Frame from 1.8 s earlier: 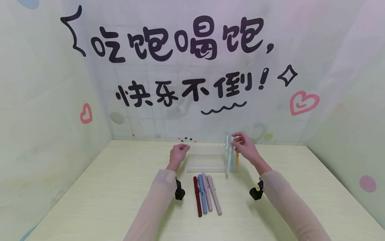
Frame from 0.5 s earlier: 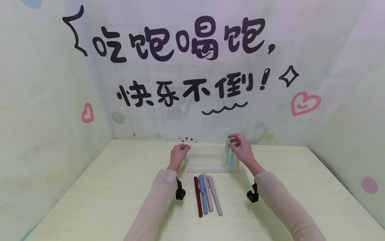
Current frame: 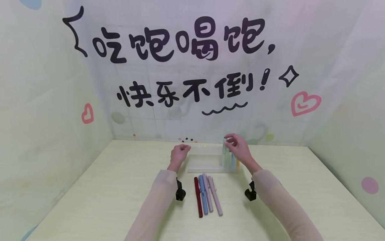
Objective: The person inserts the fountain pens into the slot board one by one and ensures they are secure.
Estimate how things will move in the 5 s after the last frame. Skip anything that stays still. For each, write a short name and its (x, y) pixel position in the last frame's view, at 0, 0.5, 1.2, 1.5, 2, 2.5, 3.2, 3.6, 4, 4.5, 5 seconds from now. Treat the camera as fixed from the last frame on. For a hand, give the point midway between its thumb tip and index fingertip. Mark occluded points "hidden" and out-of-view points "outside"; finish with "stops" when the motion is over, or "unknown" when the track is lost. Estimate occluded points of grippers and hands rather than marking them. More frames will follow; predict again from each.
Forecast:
dusty pink fountain pen: (215, 195) (215, 195) (215, 195) (215, 195) (215, 195) (215, 195) (215, 195) (215, 195) (215, 195) (215, 198) (225, 197)
right hand: (219, 140) (218, 139) (218, 139) (218, 139) (219, 139) (216, 146) (211, 168) (207, 176) (205, 179) stops

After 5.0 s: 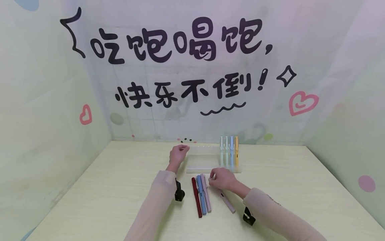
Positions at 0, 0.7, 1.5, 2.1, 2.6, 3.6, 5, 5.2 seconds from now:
dusty pink fountain pen: (224, 197) (228, 195) (227, 184) (226, 171) (225, 159) (218, 150) (217, 153) (216, 153)
right hand: (205, 180) (208, 179) (210, 166) (214, 152) (216, 140) (212, 134) (210, 139) (209, 139)

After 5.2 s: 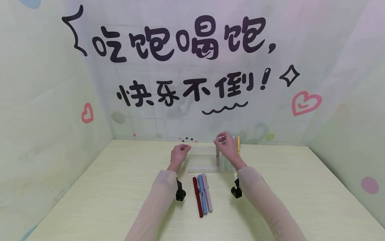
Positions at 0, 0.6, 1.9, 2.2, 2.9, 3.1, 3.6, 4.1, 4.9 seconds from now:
light pink fountain pen: (208, 193) (208, 193) (208, 193) (208, 193) (208, 193) (208, 193) (210, 196) (214, 196) (218, 197)
right hand: (211, 138) (212, 138) (214, 145) (212, 156) (200, 176) (199, 177) (198, 179) (201, 180) (205, 180)

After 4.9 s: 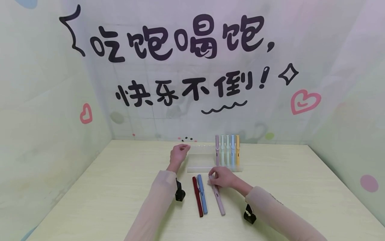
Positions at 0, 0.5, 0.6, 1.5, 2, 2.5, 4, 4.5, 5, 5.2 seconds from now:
light pink fountain pen: (218, 196) (220, 197) (220, 197) (218, 179) (217, 165) (215, 150) stops
right hand: (204, 179) (206, 180) (206, 180) (207, 160) (210, 145) (213, 134) (208, 139) stops

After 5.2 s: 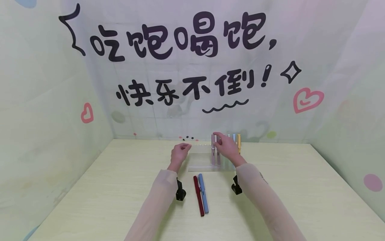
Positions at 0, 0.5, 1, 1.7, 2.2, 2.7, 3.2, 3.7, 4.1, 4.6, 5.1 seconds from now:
steel blue fountain pen: (203, 193) (203, 193) (203, 193) (203, 193) (205, 193) (207, 194) (211, 196) (218, 195) (218, 190) (215, 177) (213, 158)
right hand: (208, 138) (208, 138) (208, 139) (199, 170) (194, 177) (197, 179) (201, 179) (201, 180) (203, 173) (204, 159) (206, 141)

